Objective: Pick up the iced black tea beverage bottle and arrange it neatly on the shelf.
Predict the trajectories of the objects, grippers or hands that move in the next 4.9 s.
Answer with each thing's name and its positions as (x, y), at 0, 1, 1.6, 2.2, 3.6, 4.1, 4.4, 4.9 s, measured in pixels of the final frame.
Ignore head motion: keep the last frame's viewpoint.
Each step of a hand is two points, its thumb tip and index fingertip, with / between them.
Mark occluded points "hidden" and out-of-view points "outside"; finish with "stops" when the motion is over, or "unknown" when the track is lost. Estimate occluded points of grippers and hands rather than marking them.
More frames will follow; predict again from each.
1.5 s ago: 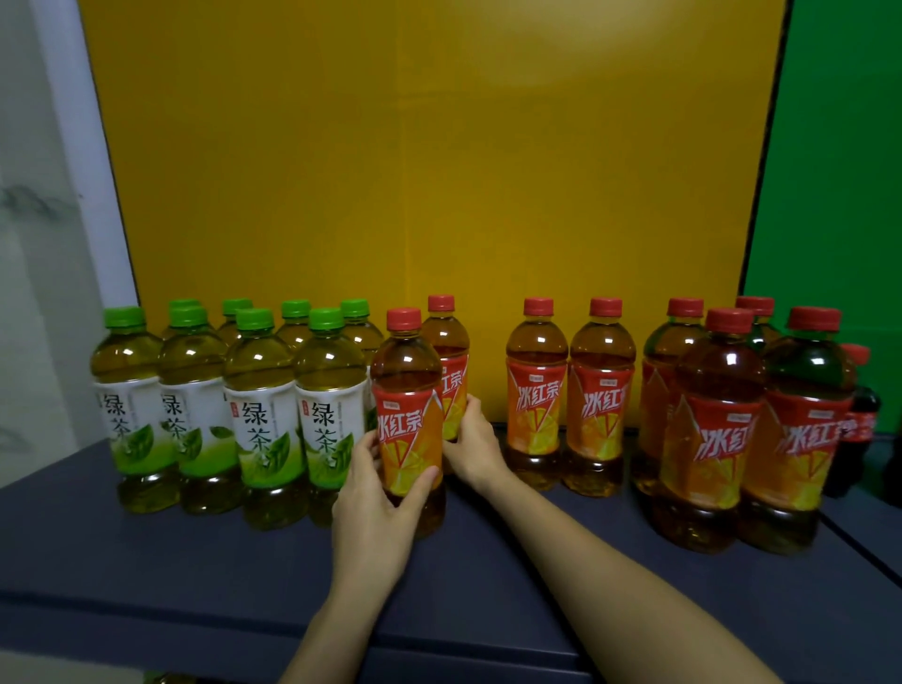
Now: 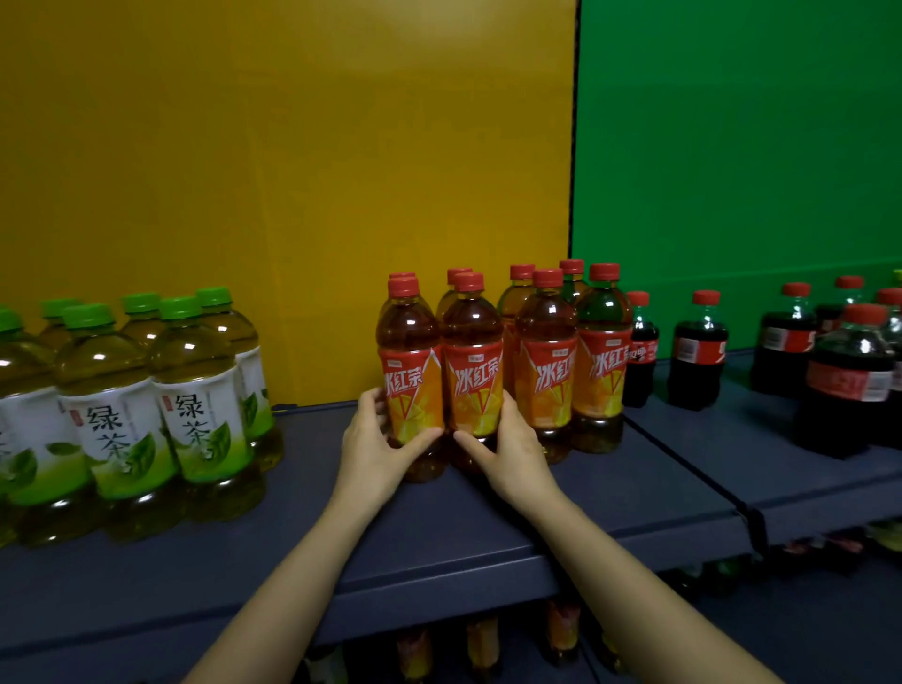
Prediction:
iced black tea bottle: (472, 374) (593, 364) stops
small cola bottle with red cap: (638, 350) (638, 350) (632, 348) (647, 352) (653, 337) stops
small cola bottle with red cap: (698, 351) (698, 351) (695, 349) (686, 350) (682, 335) stops
small cola bottle with red cap: (847, 381) (847, 381) (847, 381) (847, 381) (835, 377) (756, 382) (707, 377) (693, 370)
small cola bottle with red cap: hidden (900, 376) (900, 376) (900, 376) (893, 373) (806, 375) (742, 372) (733, 366)
left hand: (440, 430)/(394, 384) (764, 440)/(740, 421) (660, 373)/(610, 341) (672, 373)/(623, 351) (883, 406)/(812, 353) (803, 418)/(741, 368) (743, 411)/(703, 365) (725, 393)/(667, 348)
right hand: (454, 429)/(488, 377) (803, 447)/(779, 419) (692, 381)/(720, 344) (668, 378)/(688, 354) outside/(890, 359) (813, 405)/(805, 362) (754, 399)/(745, 349) (758, 393)/(743, 355)

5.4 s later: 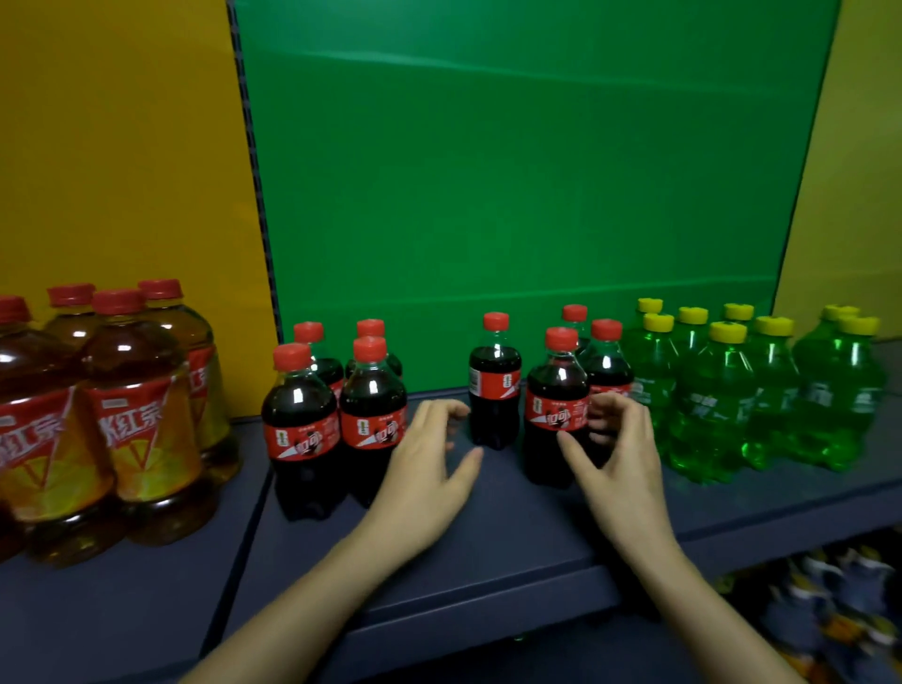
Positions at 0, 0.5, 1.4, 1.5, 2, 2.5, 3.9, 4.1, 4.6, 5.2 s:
small cola bottle with red cap: (495, 381) (491, 379) (441, 387) (439, 387) (439, 375) stops
small cola bottle with red cap: (557, 408) (540, 404) (493, 382) (491, 382) (486, 372) stops
small cola bottle with red cap: (575, 347) (575, 347) (575, 347) (575, 347) (575, 347) (575, 347) (567, 381) (555, 398) (459, 410) (443, 410)
small cola bottle with red cap: (605, 389) (605, 389) (605, 389) (605, 389) (605, 389) (600, 394) (639, 414) (636, 414) (538, 403) (512, 399)
left hand: (483, 443)/(477, 410) (512, 406)/(480, 381) (461, 414)/(411, 390) (459, 414)/(408, 388) (459, 422)/(415, 380) (556, 415)/(528, 377) (591, 418)/(550, 396) (588, 435)/(536, 406) (502, 444)/(443, 418) (495, 458)/(435, 407)
right hand: (559, 432)/(585, 399) (521, 450)/(549, 392) (477, 420)/(512, 380) (474, 420)/(510, 380) (533, 438)/(540, 398) (586, 417)/(628, 365) (618, 450)/(662, 402) (616, 459)/(652, 403) (535, 444)/(554, 387) (547, 440)/(552, 402)

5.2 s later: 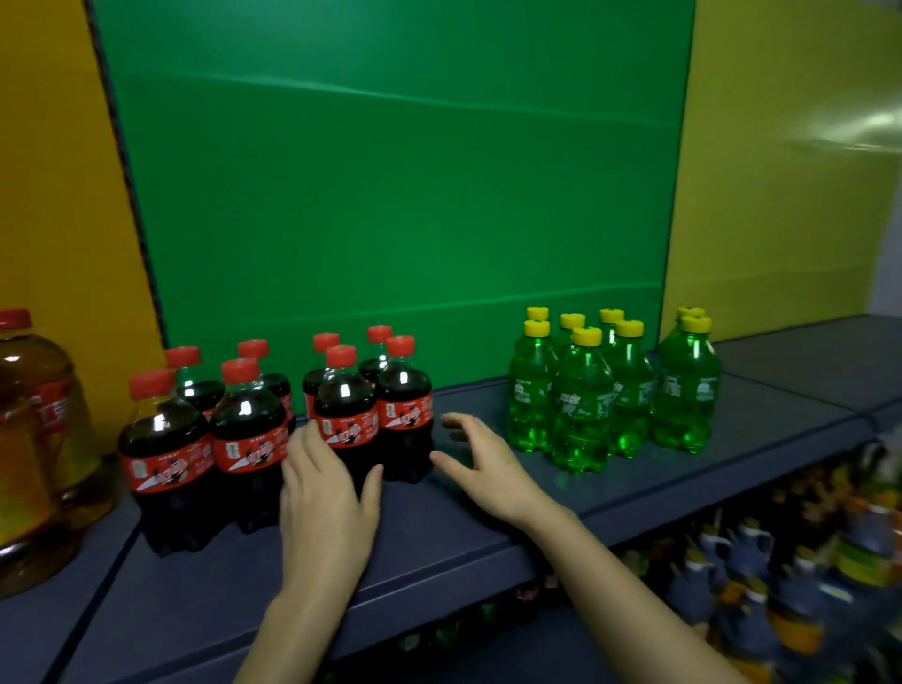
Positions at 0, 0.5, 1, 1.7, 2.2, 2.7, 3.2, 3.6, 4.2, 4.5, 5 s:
green Sprite bottle with yellow cap: (688, 385) (688, 385) (688, 385) (690, 375) (680, 366) (669, 347) (677, 343) stops
green Sprite bottle with yellow cap: (678, 350) (678, 350) (678, 350) (687, 359) (693, 352) (702, 343) (699, 342) (717, 334) stops
green Sprite bottle with yellow cap: (581, 401) (581, 401) (581, 401) (581, 401) (581, 401) (581, 401) (581, 401) (581, 401) (581, 408) (582, 408) (601, 407)
green Sprite bottle with yellow cap: (627, 391) (627, 391) (627, 391) (627, 391) (627, 391) (627, 391) (627, 391) (627, 391) (619, 391) (619, 395) (650, 393)
left hand: (377, 469)/(315, 423) (627, 476)/(621, 449) (683, 425)/(613, 381) (710, 399)/(656, 364) (710, 384)/(651, 362) (683, 368)/(651, 348) (683, 371)/(646, 345) (685, 384)/(661, 379) (615, 429)/(569, 399) (613, 431)/(566, 401) (646, 433)/(583, 399)
right hand: (430, 447)/(439, 410) (682, 448)/(674, 426) (667, 409)/(702, 375) (695, 388)/(698, 359) (694, 379)/(685, 348) (709, 366)/(697, 335) (704, 369)/(695, 340) (695, 383)/(690, 360) (635, 428)/(619, 388) (635, 439)/(600, 390) (653, 435)/(623, 385)

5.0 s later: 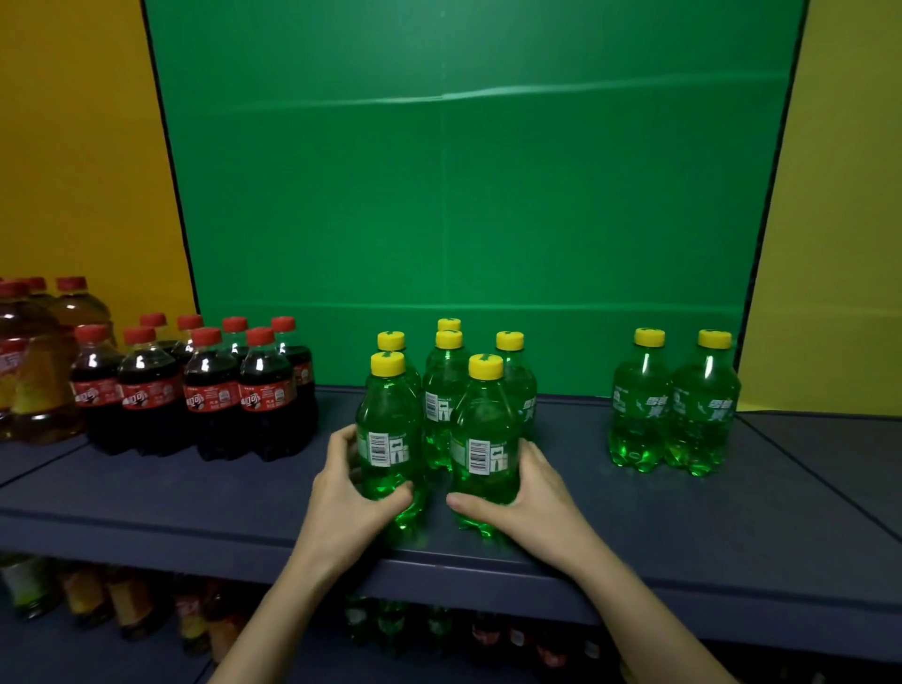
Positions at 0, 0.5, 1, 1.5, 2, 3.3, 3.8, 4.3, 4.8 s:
green Sprite bottle with yellow cap: (389, 441) (428, 445) (530, 447) (605, 438) (639, 438) (664, 425) stops
green Sprite bottle with yellow cap: (485, 446) (530, 448) (609, 450) (676, 438) (745, 452) (739, 433) stops
green Sprite bottle with yellow cap: (445, 401) (445, 401) (445, 401) (445, 401) (445, 401) (445, 401) (451, 402) (477, 407) (508, 405)
green Sprite bottle with yellow cap: (513, 395) (513, 395) (513, 395) (513, 395) (513, 395) (513, 395) (513, 395) (553, 403) (562, 400)
left hand: (426, 487)/(386, 428) (466, 495)/(435, 436) (561, 495)/(526, 438) (624, 487)/(603, 438) (673, 497)/(628, 440) (586, 457)/(564, 445) (477, 429)/(420, 382) (511, 444)/(452, 390) (531, 454)/(509, 406)
right hand: (446, 495)/(474, 427) (496, 504)/(517, 443) (601, 517)/(608, 448) (661, 492)/(682, 428) (712, 506)/(728, 443) (733, 466)/(758, 449) (502, 444)/(522, 390) (523, 440)/(562, 397) (537, 430)/(582, 392)

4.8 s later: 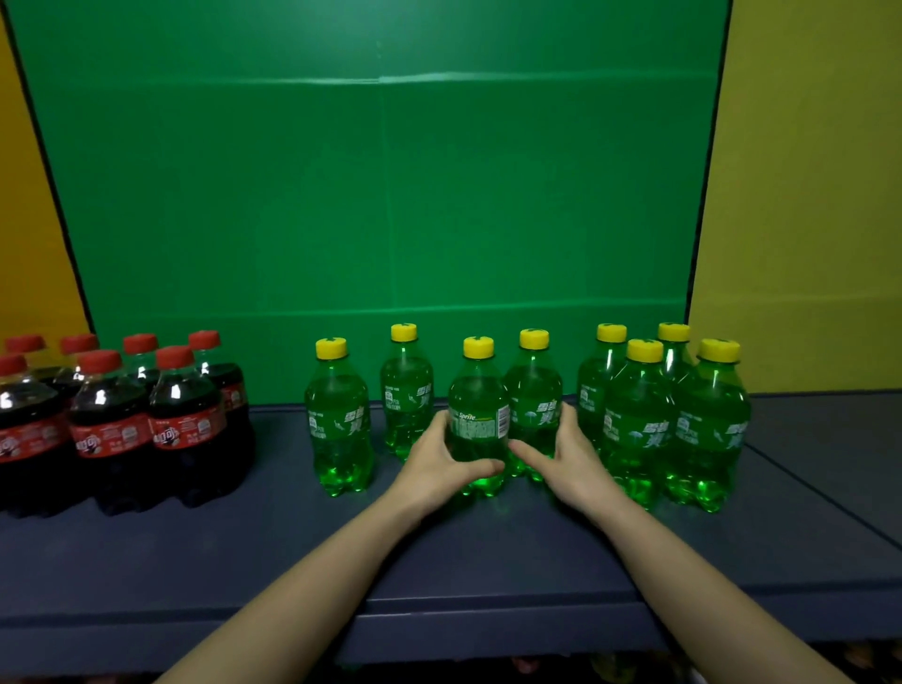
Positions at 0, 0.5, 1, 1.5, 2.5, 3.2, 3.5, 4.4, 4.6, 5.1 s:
green Sprite bottle with yellow cap: (637, 423) (637, 423) (637, 423) (637, 423) (637, 423) (637, 423) (637, 423) (631, 425) (625, 424) (608, 426)
green Sprite bottle with yellow cap: (706, 426) (706, 426) (706, 426) (706, 426) (706, 426) (706, 426) (706, 426) (697, 425) (688, 424) (665, 423)
green Sprite bottle with yellow cap: (478, 416) (482, 406) (485, 401) (488, 398) (452, 387) (452, 387) (452, 387) (508, 370) (508, 372) (481, 375)
green Sprite bottle with yellow cap: (533, 405) (540, 400) (542, 398) (543, 396) (521, 386) (521, 386) (521, 386) (553, 372) (556, 373) (531, 376)
green Sprite bottle with yellow cap: (338, 416) (338, 416) (338, 416) (338, 416) (340, 417) (471, 423) (490, 423) (484, 422) (483, 422) (470, 425)
green Sprite bottle with yellow cap: (407, 391) (407, 391) (407, 391) (407, 391) (402, 391) (548, 430) (559, 425) (551, 426) (551, 426) (539, 428)
left hand: (504, 466)/(475, 415) (501, 445)/(472, 407) (499, 444)/(474, 407) (508, 433)/(470, 396) (368, 444)/(318, 414) (504, 461)/(458, 414) (518, 468)/(481, 416) (548, 471)/(468, 372) (547, 475)/(472, 374) (533, 473)/(454, 372)
right hand: (507, 439)/(548, 393) (513, 433)/(562, 389) (515, 434)/(561, 392) (519, 428)/(570, 391) (377, 424)/(419, 400) (510, 463)/(566, 419) (519, 457)/(583, 412) (682, 474)/(670, 390) (675, 474)/(664, 386) (650, 472)/(646, 384)

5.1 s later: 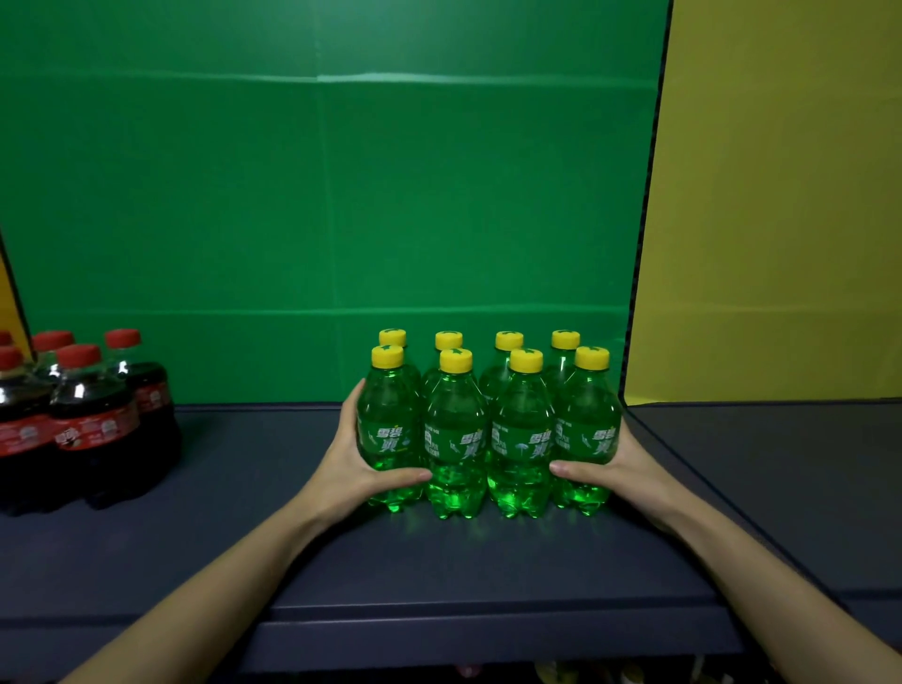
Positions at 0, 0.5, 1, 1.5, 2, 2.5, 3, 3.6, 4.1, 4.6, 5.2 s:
small cola bottle with red cap: (57, 378) (57, 378) (57, 378) (57, 378) (57, 378) (57, 378) (57, 378) (20, 382) outside outside outside
small cola bottle with red cap: (138, 391) (138, 391) (138, 391) (138, 391) (138, 391) (138, 391) (138, 391) (113, 379) (93, 380) (62, 378) outside
small cola bottle with red cap: (12, 432) (12, 432) (12, 432) (12, 432) (12, 432) (12, 432) (12, 432) outside outside outside outside
small cola bottle with red cap: (94, 427) (94, 427) (94, 427) (94, 427) (94, 427) (94, 427) (94, 427) (88, 427) (70, 427) (45, 425) outside
green Sprite bottle with yellow cap: (521, 434) (487, 437) (484, 430) (484, 430) (484, 430) (484, 430) hidden hidden hidden hidden hidden
green Sprite bottle with yellow cap: (586, 432) (555, 432) (556, 426) (556, 426) (556, 426) (556, 426) hidden hidden hidden hidden hidden
green Sprite bottle with yellow cap: (395, 381) (359, 381) (359, 388) (359, 388) (359, 388) (359, 388) (359, 388) (359, 388) (359, 388) (359, 388) hidden
green Sprite bottle with yellow cap: (445, 382) (409, 383) (411, 378) (411, 378) (411, 378) (411, 378) (411, 378) (411, 378) (411, 378) hidden hidden
green Sprite bottle with yellow cap: (390, 430) (357, 432) (357, 426) (357, 431) (357, 431) (357, 431) (357, 431) (357, 431) (357, 431) (357, 431) hidden
green Sprite bottle with yellow cap: (457, 434) (422, 441) (421, 431) (421, 431) (421, 431) (421, 431) (421, 431) hidden hidden hidden hidden
left hand: (435, 481)/(376, 376) (392, 485)/(339, 379) (428, 475)/(336, 373) (424, 466)/(331, 376) (368, 473)/(321, 415) outside outside outside outside outside outside
right hand: (550, 482)/(569, 393) (506, 475)/(541, 394) (476, 470)/(503, 455) (469, 458)/(496, 451) (441, 488)/(444, 478) (159, 534)/(139, 525) (48, 482)/(119, 424) outside/(131, 361) outside/(120, 372) outside/(111, 369) outside

